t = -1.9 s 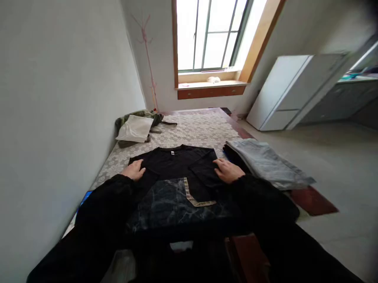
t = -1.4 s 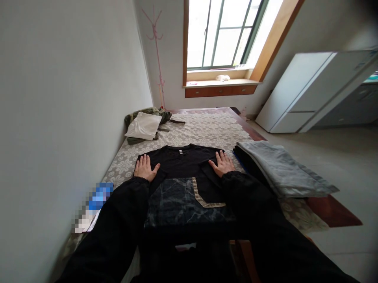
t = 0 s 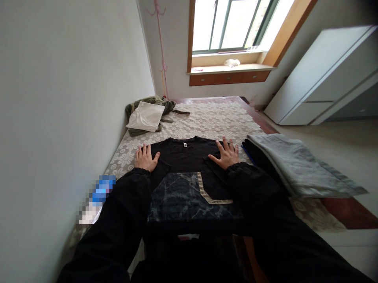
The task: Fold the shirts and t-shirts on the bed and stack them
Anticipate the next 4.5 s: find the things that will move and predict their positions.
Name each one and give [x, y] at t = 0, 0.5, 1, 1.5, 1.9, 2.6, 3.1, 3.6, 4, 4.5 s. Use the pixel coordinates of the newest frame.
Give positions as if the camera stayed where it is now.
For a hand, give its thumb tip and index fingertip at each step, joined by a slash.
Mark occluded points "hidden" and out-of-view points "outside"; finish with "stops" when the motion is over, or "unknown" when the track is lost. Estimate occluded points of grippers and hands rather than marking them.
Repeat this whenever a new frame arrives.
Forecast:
left hand: [157, 154]/[149, 145] [151, 156]/[154, 153] [163, 162]/[165, 161] [166, 163]/[167, 164] [167, 158]/[168, 159] [146, 151]/[148, 152] [139, 150]/[138, 151] [131, 191]/[131, 188] [126, 191]/[128, 189] [125, 191]/[126, 190]
right hand: [210, 155]/[217, 141] [221, 153]/[225, 143] [220, 152]/[224, 143] [214, 154]/[213, 145] [212, 154]/[212, 147] [214, 154]/[212, 147] [214, 154]/[212, 147] [224, 158]/[221, 151] [264, 198]/[258, 190] [255, 183]/[253, 184]

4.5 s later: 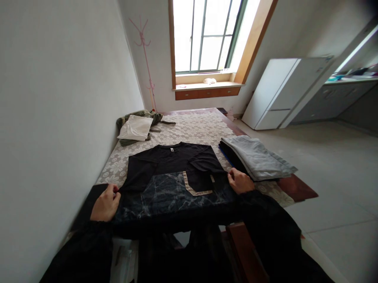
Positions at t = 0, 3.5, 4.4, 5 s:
black t-shirt with patterned panel: [174, 180] [181, 198] [180, 183] [177, 180]
left hand: [119, 192]/[119, 192] [89, 194]/[90, 193] [132, 158]/[133, 156] [153, 185]/[155, 176]
right hand: [229, 175]/[229, 176] [270, 179]/[271, 177] [214, 150]/[212, 148] [208, 178]/[202, 170]

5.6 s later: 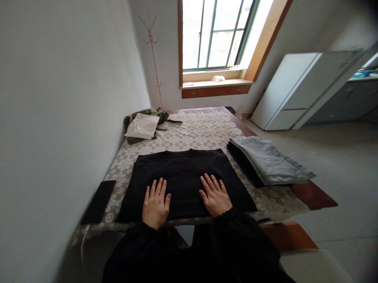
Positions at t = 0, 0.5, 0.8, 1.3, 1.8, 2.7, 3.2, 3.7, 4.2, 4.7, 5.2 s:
left hand: [169, 196]/[167, 181] [153, 192]/[154, 179] [177, 171]/[177, 161] [156, 172]/[155, 164] [158, 163]/[156, 155] [149, 200]/[150, 185] [122, 221]/[119, 219] [126, 218]/[120, 214] [123, 217]/[119, 208] [121, 214]/[115, 214] [123, 214]/[116, 211]
right hand: [203, 191]/[201, 178] [210, 181]/[208, 170] [180, 169]/[179, 160] [201, 161]/[201, 153] [204, 158]/[205, 150] [222, 196]/[220, 181] [251, 207]/[252, 203] [254, 207]/[255, 199] [254, 206]/[253, 197] stops

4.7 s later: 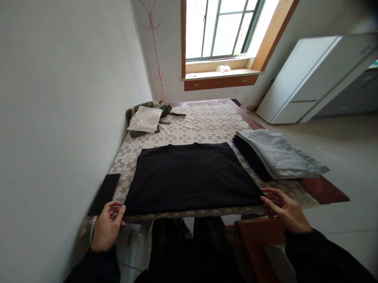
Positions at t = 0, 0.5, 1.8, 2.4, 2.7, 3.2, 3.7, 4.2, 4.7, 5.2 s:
black t-shirt with patterned panel: [190, 176] [189, 176] [190, 180] [190, 181] [191, 184] [192, 185] [188, 178] stops
left hand: [128, 206]/[121, 205] [129, 206]/[122, 202] [127, 224]/[132, 210] [124, 218]/[128, 214] [119, 224]/[123, 222] [114, 194]/[115, 193] [135, 166]/[134, 166] [136, 166]/[134, 166] [168, 175]/[168, 165] [186, 175]/[186, 163]
right hand: [261, 198]/[262, 192] [263, 197]/[262, 189] [266, 214]/[253, 200] [266, 209]/[256, 203] [277, 215]/[267, 209] [277, 182]/[271, 181] [240, 160]/[237, 157] [238, 159]/[235, 156] [210, 169]/[208, 158] [188, 176]/[186, 162]

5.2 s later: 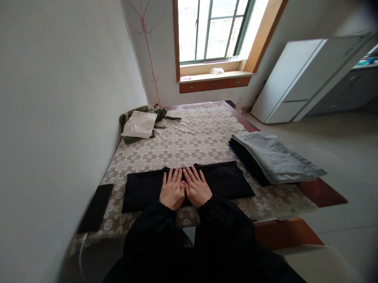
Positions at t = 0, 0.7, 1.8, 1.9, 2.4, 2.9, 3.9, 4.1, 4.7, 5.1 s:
left hand: [182, 184]/[183, 170] [176, 184]/[176, 170] [141, 187]/[141, 175] [141, 187]/[141, 175] [141, 187]/[140, 175] [142, 187]/[141, 175] [142, 187]/[141, 175] [143, 187]/[142, 175] [142, 186]/[142, 175] [144, 188]/[142, 176]
right hand: [185, 184]/[183, 170] [190, 182]/[188, 168] [230, 176]/[230, 165] stops

